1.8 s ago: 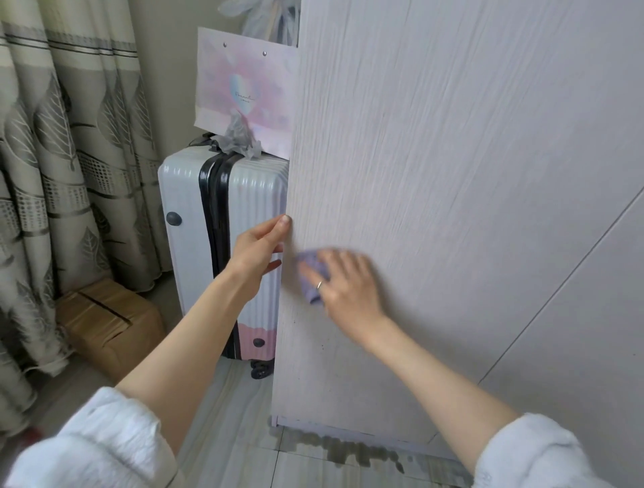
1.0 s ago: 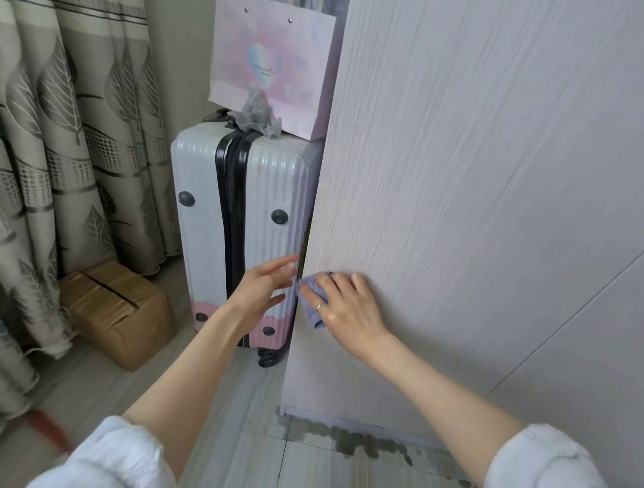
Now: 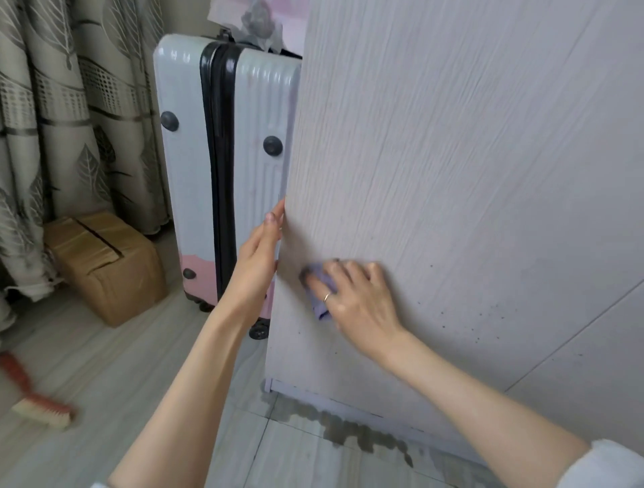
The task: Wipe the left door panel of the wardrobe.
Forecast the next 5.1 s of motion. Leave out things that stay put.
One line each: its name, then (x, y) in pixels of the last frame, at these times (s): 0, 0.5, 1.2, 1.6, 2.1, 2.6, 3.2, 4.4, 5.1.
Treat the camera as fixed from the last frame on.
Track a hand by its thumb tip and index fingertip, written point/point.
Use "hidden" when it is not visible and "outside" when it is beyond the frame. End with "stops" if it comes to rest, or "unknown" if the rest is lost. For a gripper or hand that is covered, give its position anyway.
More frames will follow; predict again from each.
small purple cloth: (320, 287) (377, 279) (424, 305) (541, 260) (566, 289) (542, 326) (461, 350) (383, 375) (367, 292)
left hand: (271, 210)/(289, 193) (262, 225)/(282, 205) (310, 240)/(280, 208) (319, 246)/(282, 214) (310, 245)/(281, 214) (306, 242)/(279, 215) (309, 245)/(276, 215) (275, 256)/(276, 235) (270, 253)/(279, 234)
right hand: (326, 291)/(315, 267) (394, 289)/(370, 256) (444, 313)/(416, 281) (551, 284)/(549, 233) (578, 315)/(585, 272) (556, 346)/(557, 312) (467, 358)/(457, 328) (383, 378)/(379, 357) (379, 302)/(365, 269)

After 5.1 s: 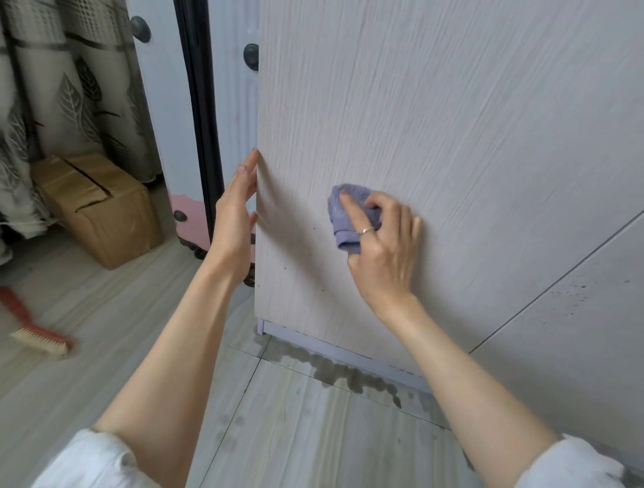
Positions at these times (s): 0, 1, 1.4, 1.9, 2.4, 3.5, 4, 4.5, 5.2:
small purple cloth: (351, 215) (283, 205) (276, 199) (271, 180) (256, 285) (380, 340) (438, 357) (454, 339) (394, 360)
left hand: (243, 164)/(256, 149) (211, 190)/(257, 192) (210, 195)/(261, 201) (205, 199)/(258, 213) (205, 218)/(251, 230) (240, 231)/(266, 229) (252, 239)/(264, 233) (252, 241)/(266, 235) (255, 244)/(263, 245)
right hand: (365, 227)/(350, 189) (303, 204)/(284, 181) (297, 195)/(276, 174) (292, 183)/(273, 148) (261, 285)/(260, 268) (397, 354)/(376, 326) (447, 390)/(446, 347) (447, 347)/(461, 343) (391, 364)/(404, 365)

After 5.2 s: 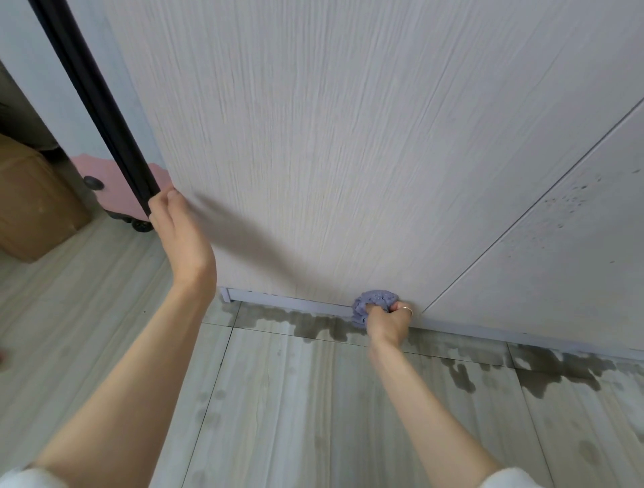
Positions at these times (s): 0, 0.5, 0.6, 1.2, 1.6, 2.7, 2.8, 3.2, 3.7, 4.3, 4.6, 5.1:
small purple cloth: (373, 304) (329, 298) (291, 288) (246, 284) (211, 287) (356, 318) (372, 320) (398, 319) (433, 314) (394, 292) (390, 309) (333, 354)
left hand: (178, 202)/(194, 202) (169, 196)/(187, 186) (156, 192)/(187, 182) (132, 191)/(187, 186) (125, 192)/(187, 188) (177, 211)/(170, 187) (179, 211)/(168, 187) (190, 213)/(167, 192) (189, 211)/(167, 193) (188, 214)/(171, 195) (202, 224)/(184, 204) (319, 308)/(309, 310)
right hand: (371, 309)/(384, 308) (327, 305)/(326, 299) (291, 297)/(299, 291) (243, 294)/(244, 280) (206, 288)/(202, 277) (350, 314)/(350, 311) (366, 315)/(368, 313) (397, 326)/(405, 316) (432, 310)/(437, 304) (389, 293)/(396, 285) (384, 310)/(388, 304) (333, 351)/(334, 344)

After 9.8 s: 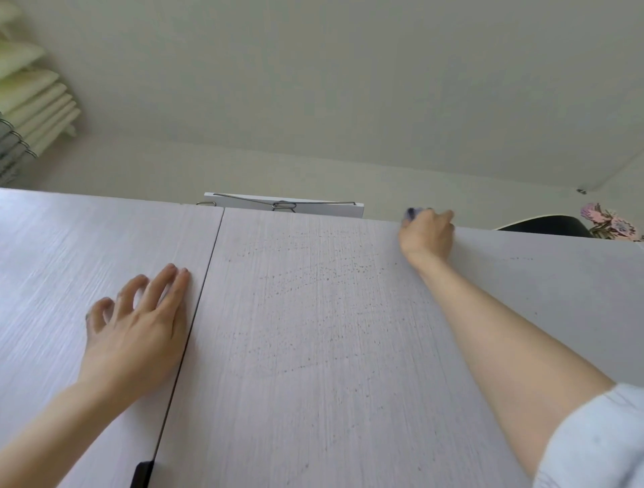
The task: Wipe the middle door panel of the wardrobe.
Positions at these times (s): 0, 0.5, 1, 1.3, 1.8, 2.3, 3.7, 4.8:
small purple cloth: (413, 214) (354, 208) (328, 209) (264, 206) (236, 208) (235, 233) (231, 305) (344, 280)
left hand: (175, 306)/(183, 280) (177, 306)/(188, 267) (165, 314)/(186, 264) (163, 314)/(185, 265) (156, 317)/(185, 265) (160, 322)/(184, 275) (162, 332)/(173, 306) (158, 327)/(173, 289)
right hand: (414, 209)/(419, 217) (353, 209)/(355, 209) (331, 212)/(336, 207) (264, 205)/(260, 209) (239, 209)/(232, 203) (238, 237)/(227, 242) (227, 305)/(209, 297) (352, 277)/(327, 275)

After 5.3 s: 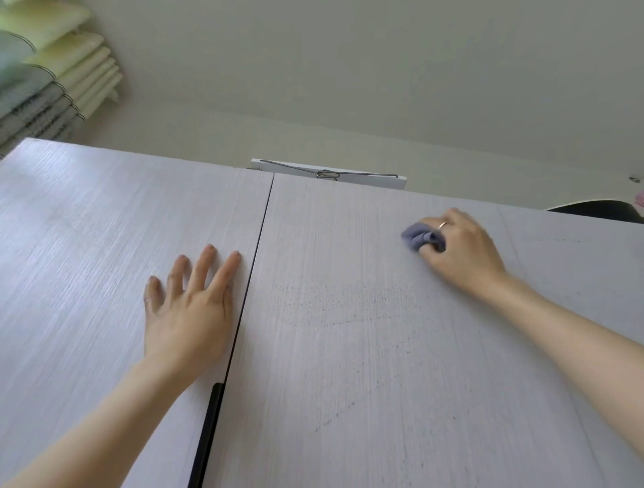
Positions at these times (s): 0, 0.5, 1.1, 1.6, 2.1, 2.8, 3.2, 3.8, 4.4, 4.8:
small purple cloth: (423, 237) (428, 261) (475, 237) (494, 303) (440, 333) (425, 271) (396, 264) (285, 346) (288, 263) (252, 387)
left hand: (225, 278)/(232, 245) (223, 281)/(233, 248) (225, 281)/(233, 248) (222, 290)/(231, 258) (219, 313)/(227, 270) (219, 322)/(227, 278) (214, 324)/(224, 281) (212, 326)/(223, 281) (210, 328)/(219, 284) (203, 340)/(215, 293)
right hand: (427, 239)/(407, 230) (442, 262)/(420, 247) (495, 241)/(464, 226) (512, 320)/(488, 286) (443, 342)/(435, 308) (426, 271)/(426, 257) (409, 274)/(402, 261) (291, 348)/(277, 328) (296, 263)/(278, 249) (267, 395)/(248, 378)

